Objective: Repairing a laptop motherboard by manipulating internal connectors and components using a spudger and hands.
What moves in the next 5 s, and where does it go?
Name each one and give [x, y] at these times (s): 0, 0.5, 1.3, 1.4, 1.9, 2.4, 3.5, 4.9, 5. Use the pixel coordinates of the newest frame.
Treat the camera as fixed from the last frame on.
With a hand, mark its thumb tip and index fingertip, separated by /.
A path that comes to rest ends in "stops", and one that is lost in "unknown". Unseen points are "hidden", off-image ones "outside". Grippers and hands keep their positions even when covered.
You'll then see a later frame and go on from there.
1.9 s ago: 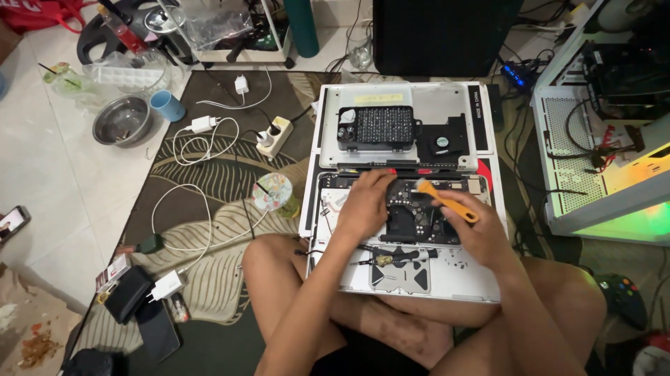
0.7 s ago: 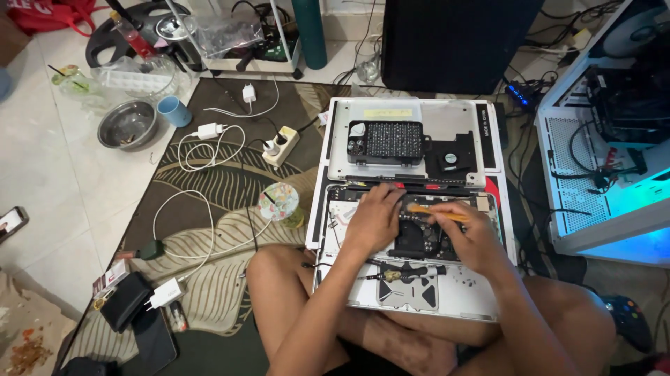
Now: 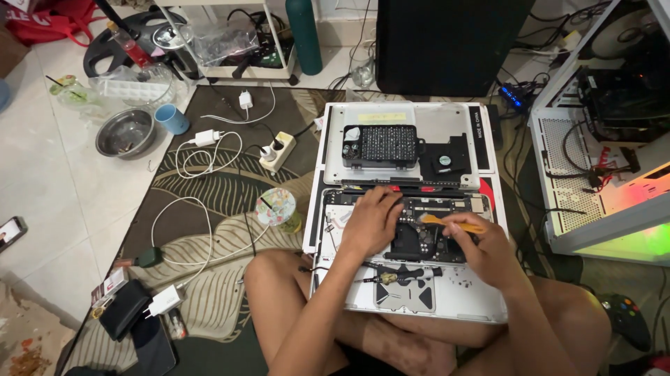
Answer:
small orange-handled brush: [451, 223] [452, 227] [458, 227] [456, 225] [459, 226] [465, 223] [492, 209] [500, 250] [497, 240]
left hand: [400, 210]/[402, 198] [409, 221]/[403, 199] [410, 226]/[402, 200] [410, 226]/[403, 200] [411, 226]/[403, 199] [410, 226]/[403, 200] [412, 225]/[403, 201] [415, 219]/[403, 198] [416, 220]/[404, 198]
right hand: [452, 227]/[442, 227] [455, 228]/[446, 229] [456, 224]/[449, 228] [452, 225]/[446, 226] [458, 223]/[450, 229] [461, 220]/[452, 222] [484, 209]/[479, 210] [494, 246]/[493, 248] [490, 245]/[489, 246]

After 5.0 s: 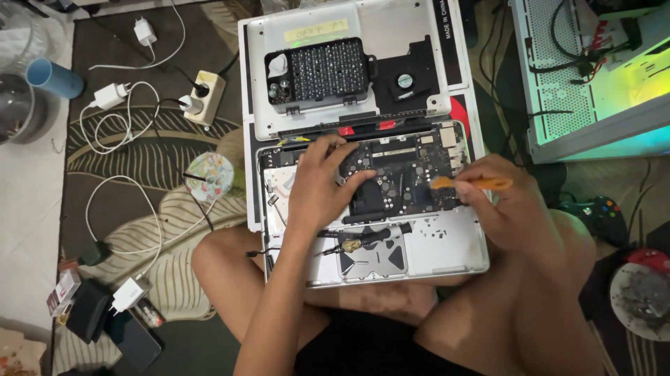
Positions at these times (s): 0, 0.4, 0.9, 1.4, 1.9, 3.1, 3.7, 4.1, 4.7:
small orange-handled brush: [471, 184] [454, 189] [438, 192] [449, 171] [458, 167] [466, 162] [450, 169] [445, 163] [443, 165]
small circuit board with black flex cable: [366, 240] [366, 240] [366, 240] [366, 240] [376, 235] [350, 157] [350, 166] [326, 152] [337, 156]
left hand: [372, 174]/[354, 147] [370, 178]/[356, 150] [370, 180]/[356, 150] [333, 159]/[327, 144] [376, 267]/[384, 249] [349, 160]/[344, 156] [371, 182]/[349, 151] [346, 162]/[332, 153] [358, 170]/[356, 160]
right hand: [462, 191]/[462, 191] [444, 187]/[444, 199] [426, 190]/[431, 206] [448, 161]/[440, 181] [458, 159]/[448, 173] [463, 147]/[457, 179] [448, 158]/[440, 177] [447, 151]/[437, 170] [444, 152]/[437, 178]

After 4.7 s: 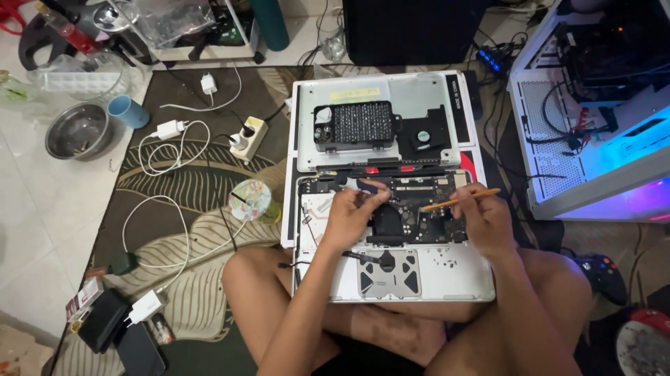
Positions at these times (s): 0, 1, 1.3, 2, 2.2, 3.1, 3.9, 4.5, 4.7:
small orange-handled brush: [459, 201] [452, 198] [441, 205] [446, 204] stops
left hand: [385, 198]/[384, 190] [390, 201]/[391, 192] [389, 200]/[391, 192] [387, 200]/[390, 191] [387, 200]/[389, 191] [392, 204]/[384, 192] stops
right hand: [460, 189]/[453, 212] [449, 197]/[442, 202] [438, 202]/[434, 202] [440, 200]/[438, 208] [439, 201]/[436, 206] [439, 201]/[435, 205] [441, 199]/[436, 206] [451, 194]/[444, 205] [451, 195]/[444, 209]

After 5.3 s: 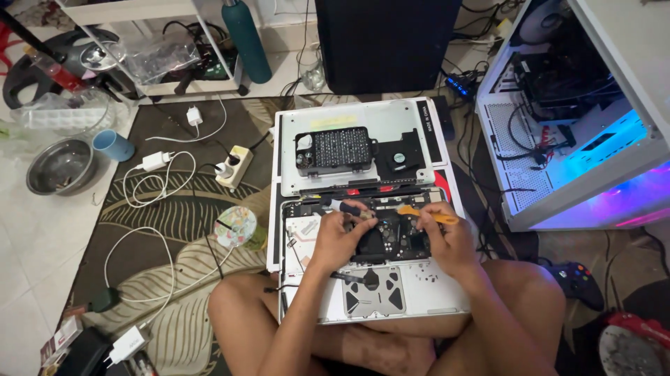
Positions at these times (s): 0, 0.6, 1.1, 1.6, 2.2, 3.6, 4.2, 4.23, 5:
left hand: [376, 224]/[370, 227] [375, 223]/[368, 214] stops
right hand: [421, 214]/[418, 222] [419, 218]/[416, 227] [422, 214]/[420, 236] [421, 215]/[422, 229] [422, 214]/[422, 231] [422, 211]/[417, 221] stops

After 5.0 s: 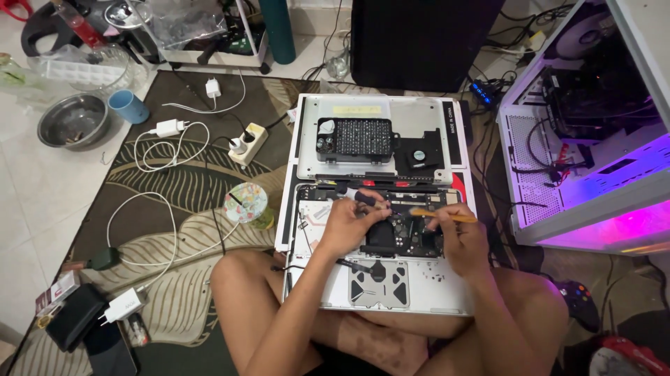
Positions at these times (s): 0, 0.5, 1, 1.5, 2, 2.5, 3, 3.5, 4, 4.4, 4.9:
small orange-handled brush: [443, 215] [442, 217] [441, 219] [440, 216] [439, 217] [438, 219] [447, 218] [444, 219] [452, 219] [457, 214] [461, 216]
right hand: [441, 212]/[435, 220] [440, 212]/[433, 223] [435, 215]/[433, 228] [433, 214]/[431, 224] [435, 212]/[432, 221] [433, 214]/[427, 223] [449, 209]/[439, 223] [445, 212]/[437, 222] [452, 208]/[444, 220] [457, 205]/[448, 220] [463, 205]/[454, 222]

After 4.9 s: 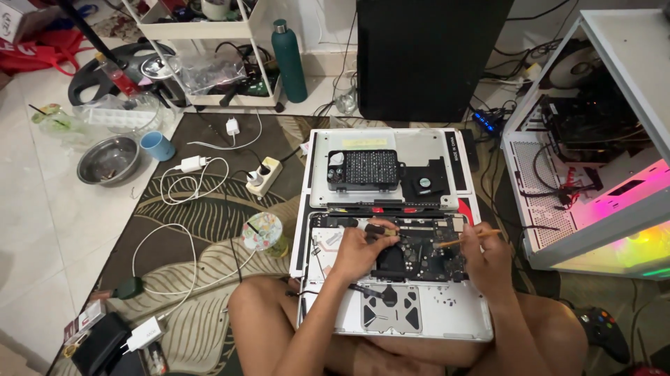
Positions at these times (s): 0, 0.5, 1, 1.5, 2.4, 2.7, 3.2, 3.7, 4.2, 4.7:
small orange-handled brush: [467, 239] [466, 242] [452, 250] [451, 251] [439, 258] [440, 252] [442, 248] [440, 256] stops
left hand: [397, 246]/[397, 234] [397, 244]/[396, 231] [397, 243]/[393, 229] [398, 243]/[394, 229] [391, 244]/[388, 231] [396, 259]/[395, 243] [400, 262]/[397, 247] [401, 258]/[399, 249] [394, 248]/[392, 240] [393, 247]/[391, 238]
right hand: [468, 228]/[461, 245] [465, 230]/[462, 246] [451, 238]/[446, 255] [452, 240]/[446, 255] [438, 251]/[439, 267] [438, 247]/[439, 266] [440, 244]/[438, 259] [438, 252]/[436, 263] [435, 254]/[432, 265] [436, 252]/[432, 260]

